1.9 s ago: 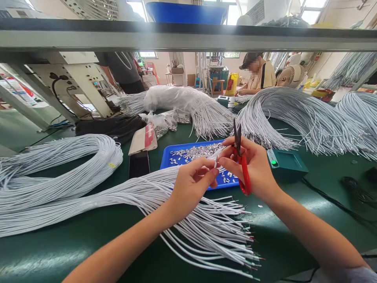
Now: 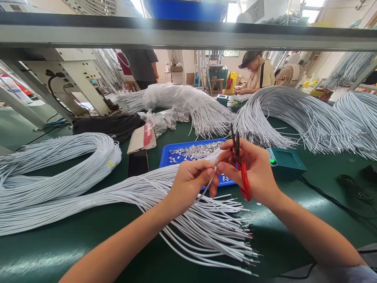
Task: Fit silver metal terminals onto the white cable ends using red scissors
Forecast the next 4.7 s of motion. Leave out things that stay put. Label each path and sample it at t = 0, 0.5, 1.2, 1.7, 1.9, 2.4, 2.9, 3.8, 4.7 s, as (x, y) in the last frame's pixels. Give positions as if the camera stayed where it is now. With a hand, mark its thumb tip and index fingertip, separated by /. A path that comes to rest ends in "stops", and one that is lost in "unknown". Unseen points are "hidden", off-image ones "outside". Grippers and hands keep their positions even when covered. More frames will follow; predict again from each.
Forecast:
red-handled scissors: (241, 165) (228, 168) (223, 171) (232, 163) (243, 164) (240, 173) (233, 175) (237, 173) (238, 169)
white cable: (207, 187) (198, 182) (196, 185) (194, 180) (197, 175) (199, 178) (197, 179) stops
left hand: (218, 170)/(218, 184) (206, 161)/(211, 169) (206, 165)/(212, 175) (202, 157)/(205, 163) (213, 167)/(214, 171) (219, 172)/(219, 175) (216, 170)/(212, 175) stops
right hand: (216, 170)/(221, 152) (216, 168)/(212, 150) (218, 177)/(207, 156) (223, 164)/(215, 150) (223, 161)/(220, 146) (218, 172)/(219, 154) stops

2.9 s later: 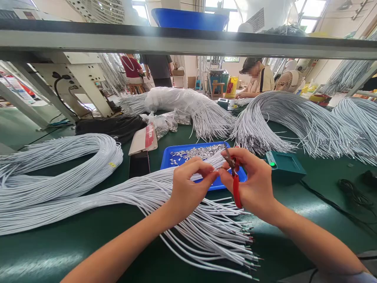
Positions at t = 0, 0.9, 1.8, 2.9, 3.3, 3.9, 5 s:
red-handled scissors: (234, 177) (239, 175) (240, 171) (243, 170) (231, 151) (234, 148) (259, 139)
white cable: (199, 180) (199, 179) (198, 180) (199, 179) (228, 211) hidden hidden
white cable: hidden hidden hidden hidden hidden (201, 167) (225, 181)
left hand: (218, 171)/(214, 177) (219, 171)/(215, 176) (218, 171)/(214, 177) (214, 168)/(212, 174) (236, 206)/(236, 214) (207, 175)/(206, 178) (224, 183)/(224, 187)
right hand: (222, 173)/(219, 159) (221, 171)/(222, 157) (223, 173)/(220, 157) (220, 171)/(225, 157) (227, 151)/(223, 144) (232, 146)/(229, 141) (247, 131)/(253, 127)

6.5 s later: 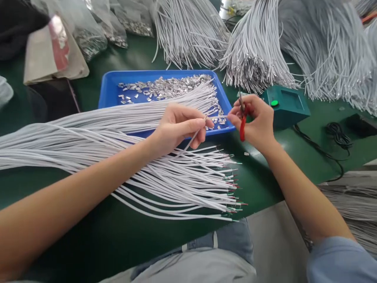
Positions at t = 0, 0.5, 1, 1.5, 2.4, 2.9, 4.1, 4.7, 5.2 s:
red-handled scissors: (242, 118) (262, 106) (244, 122) (252, 117) (238, 127) (240, 127) stops
white cable: (192, 140) (193, 143) (194, 146) (195, 147) (196, 146) (193, 143) (194, 149) (198, 148) (197, 148)
left hand: (213, 119)/(211, 130) (218, 124)/(211, 132) (223, 137)/(213, 139) (220, 140)/(213, 144) (218, 139)/(211, 141) (222, 132)/(212, 133) (221, 141)/(212, 142) (222, 138)/(211, 148) (224, 140)/(210, 149)
right hand: (226, 121)/(231, 111) (240, 105)/(249, 98) (220, 125)/(229, 116) (227, 117)/(236, 108) (216, 132)/(224, 119) (218, 128)/(226, 119) (214, 134)/(225, 121) (213, 136)/(225, 122) (212, 138)/(224, 122)

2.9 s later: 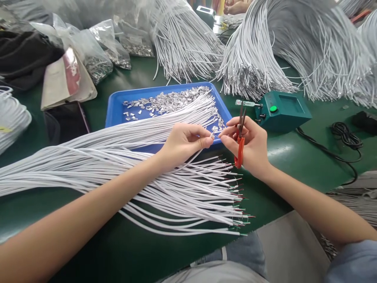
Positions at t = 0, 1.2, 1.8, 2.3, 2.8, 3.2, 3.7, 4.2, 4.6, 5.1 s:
red-handled scissors: (240, 138) (241, 139) (241, 140) (241, 140) (241, 142) (236, 143) (225, 144) (223, 146) (223, 146) (229, 143)
white cable: (196, 156) (197, 161) (201, 161) (200, 160) (199, 162) (198, 157) (193, 155) (195, 155) (195, 155) (191, 152)
left hand: (223, 144)/(213, 144) (223, 152)/(214, 153) (224, 150)/(214, 159) (226, 152)/(213, 160) (227, 154)/(219, 154) (224, 146)/(216, 150) (217, 138)/(211, 144) (218, 144)/(214, 146) (218, 144)/(214, 148) (213, 137)/(209, 143)
right hand: (219, 140)/(226, 130) (215, 146)/(225, 133) (214, 148)/(225, 133) (214, 150)/(224, 133) (215, 150)/(225, 134) (216, 146)/(221, 130) (218, 146)/(213, 130) (217, 149)/(210, 133) (217, 149)/(210, 133) (221, 144)/(215, 130)

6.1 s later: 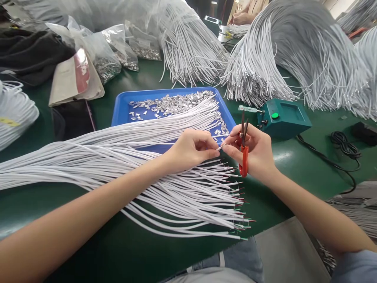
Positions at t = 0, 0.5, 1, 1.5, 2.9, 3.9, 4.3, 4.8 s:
red-handled scissors: (244, 146) (244, 147) (251, 137) (246, 143) (255, 125) (253, 137) (247, 144) (246, 145)
white cable: hidden hidden hidden hidden (197, 137) (210, 153) (211, 163) (207, 162)
left hand: (223, 155)/(217, 156) (221, 155)/(215, 156) (221, 153)/(218, 155) (219, 152)/(219, 157) (192, 138)/(188, 145) (221, 149)/(224, 146) (232, 149)/(222, 154) (232, 150)/(217, 151)
right hand: (221, 148)/(232, 139) (223, 150)/(232, 140) (231, 139)/(238, 132) (226, 146)/(232, 136) (242, 119)/(250, 116) (233, 135)/(238, 126) (225, 143)/(235, 133) (223, 145)/(233, 134)

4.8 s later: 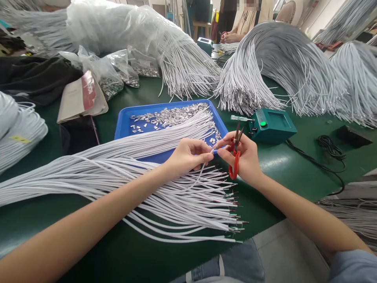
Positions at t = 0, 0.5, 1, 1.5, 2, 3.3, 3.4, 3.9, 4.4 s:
red-handled scissors: (236, 153) (235, 153) (236, 153) (235, 151) (241, 148) (229, 137) (229, 137) (239, 146) (238, 147)
right hand: (216, 153)/(225, 143) (213, 156)/(225, 144) (215, 154)/(225, 143) (215, 152)/(226, 144) (223, 146)/(230, 139) (224, 136)/(225, 129) (222, 137)/(225, 131) (218, 146)/(228, 139) (217, 150)/(226, 140)

